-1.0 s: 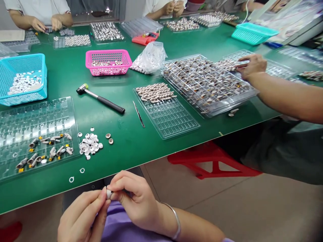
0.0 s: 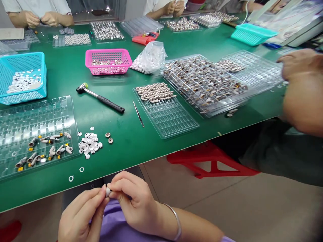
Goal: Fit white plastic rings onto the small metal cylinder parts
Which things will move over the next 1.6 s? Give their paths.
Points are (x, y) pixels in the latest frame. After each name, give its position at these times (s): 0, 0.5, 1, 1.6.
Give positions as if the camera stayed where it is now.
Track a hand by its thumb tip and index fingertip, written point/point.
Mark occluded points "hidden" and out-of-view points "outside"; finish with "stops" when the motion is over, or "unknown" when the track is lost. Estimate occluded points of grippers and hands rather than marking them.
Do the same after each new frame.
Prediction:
small metal cylinder part with white end: (108, 192) (108, 196) (107, 200) (110, 206)
left hand: (101, 199)/(108, 195) (99, 199)/(109, 201) (101, 201)/(107, 211) (103, 206)/(111, 222)
right hand: (116, 190)/(108, 194) (112, 195)/(109, 201) (113, 199)/(109, 205) (116, 206)/(115, 217)

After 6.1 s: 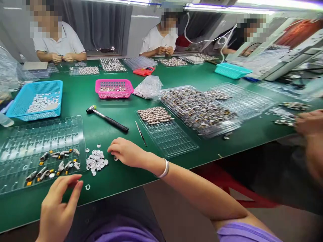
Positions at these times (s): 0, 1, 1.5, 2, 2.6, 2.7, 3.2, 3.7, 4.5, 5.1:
small metal cylinder part with white stem: hidden hidden hidden (117, 195) (125, 198) (126, 198) (127, 199) (126, 200) stops
white plastic ring: hidden hidden hidden hidden (116, 196) (117, 194) (119, 196) (118, 204) stops
right hand: (113, 153)/(110, 155) (96, 169)/(86, 165) unknown

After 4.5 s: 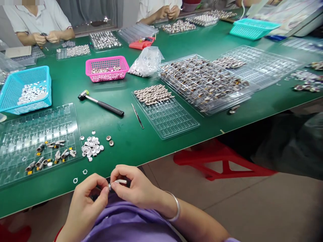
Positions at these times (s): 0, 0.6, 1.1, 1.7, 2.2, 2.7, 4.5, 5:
small metal cylinder part with white stem: (116, 183) (116, 183) (119, 184) (117, 183) (117, 185) (120, 186) (115, 164) (117, 160)
right hand: (114, 186)/(115, 188) (112, 188)/(114, 186) (112, 183)/(115, 188) (111, 183)/(114, 188) (111, 189)/(115, 191) (116, 189)/(118, 189) (108, 167)/(109, 165) (115, 164)/(113, 160)

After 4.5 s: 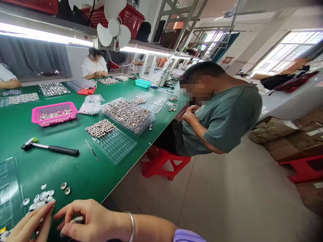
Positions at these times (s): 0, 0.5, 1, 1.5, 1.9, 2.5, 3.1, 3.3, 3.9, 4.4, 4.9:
small metal cylinder part with white stem: (72, 225) (75, 218) (78, 234) outside outside outside outside outside outside outside outside
white plastic ring: hidden hidden (58, 222) outside outside outside outside outside outside outside outside
right hand: (60, 235)/(68, 230) (69, 225)/(73, 219) outside/(76, 241) outside outside outside outside outside outside outside outside

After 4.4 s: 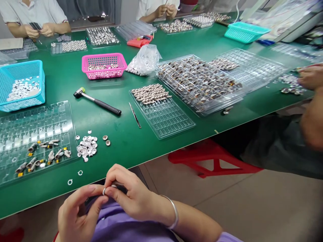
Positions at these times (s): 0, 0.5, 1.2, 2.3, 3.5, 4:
small metal cylinder part with white stem: (110, 189) (109, 191) (106, 188) (124, 164) (123, 164) (116, 174)
white plastic ring: (104, 192) (103, 191) (102, 187) (119, 165) (119, 163) (112, 173)
small round metal cap: (105, 138) (105, 138) (105, 138) (105, 137) hidden (98, 147)
left hand: (100, 198)/(94, 188) (100, 192)/(88, 181) (101, 188)/(102, 184) (107, 142)/(109, 142) (111, 153)/(115, 152) (112, 177)/(114, 179)
right hand: (107, 190)/(109, 193) (108, 195)/(105, 195) (107, 196)/(105, 188) (125, 165)/(122, 167) (122, 166)/(122, 166) (115, 176)/(117, 176)

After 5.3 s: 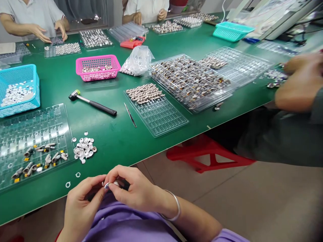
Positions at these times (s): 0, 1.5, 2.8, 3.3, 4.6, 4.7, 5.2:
small metal cylinder part with white stem: (112, 185) (112, 181) (114, 183) (106, 184) (106, 188) (103, 188) (102, 187)
left hand: (107, 188)/(109, 180) (105, 188)/(104, 182) (105, 191)/(109, 190) (105, 188)/(104, 182) (107, 190)/(108, 185) (105, 190)/(104, 184) (101, 191)/(99, 182)
right hand: (111, 187)/(111, 188) (110, 184)/(112, 185) (107, 190)/(111, 184) (105, 186)/(105, 185) (109, 188)/(105, 185) (108, 191)/(105, 184) (109, 192)/(107, 187)

